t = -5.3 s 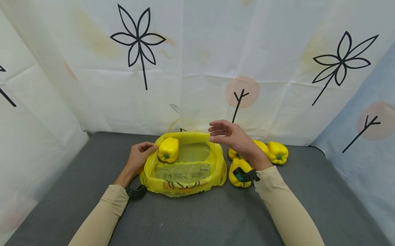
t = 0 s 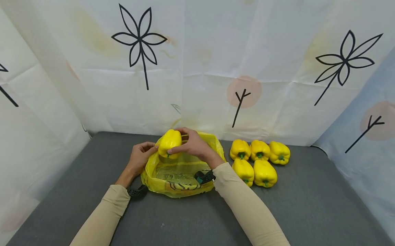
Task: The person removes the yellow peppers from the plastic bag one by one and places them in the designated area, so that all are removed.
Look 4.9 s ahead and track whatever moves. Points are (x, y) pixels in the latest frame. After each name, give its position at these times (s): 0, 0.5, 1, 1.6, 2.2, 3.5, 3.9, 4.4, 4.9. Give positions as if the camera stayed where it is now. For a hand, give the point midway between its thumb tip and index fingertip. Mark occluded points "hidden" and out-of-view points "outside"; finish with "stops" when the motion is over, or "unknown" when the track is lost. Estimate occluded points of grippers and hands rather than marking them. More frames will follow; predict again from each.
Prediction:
yellow bell pepper: (170, 143) (172, 139) (173, 138) (176, 142) (184, 145) (197, 146) (203, 146) (208, 146) (215, 146)
right hand: (169, 141) (172, 137) (173, 137) (175, 141) (184, 143) (199, 144) (204, 144) (209, 145) (216, 145)

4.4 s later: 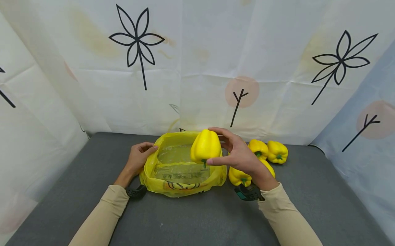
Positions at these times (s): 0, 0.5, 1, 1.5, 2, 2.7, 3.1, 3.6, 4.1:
yellow bell pepper: (206, 146) (213, 146) (222, 146) (229, 145) (237, 143) (246, 141) (251, 139) (259, 137) (264, 139)
right hand: (207, 144) (214, 145) (223, 144) (231, 143) (239, 140) (247, 138) (253, 135) (261, 133) (267, 134)

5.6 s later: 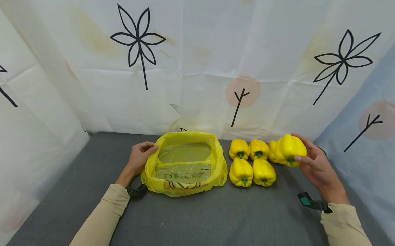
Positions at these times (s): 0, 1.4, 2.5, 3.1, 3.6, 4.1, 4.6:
yellow bell pepper: (290, 150) (294, 168) (288, 175) (286, 175) stops
right hand: (293, 144) (297, 162) (289, 169) stops

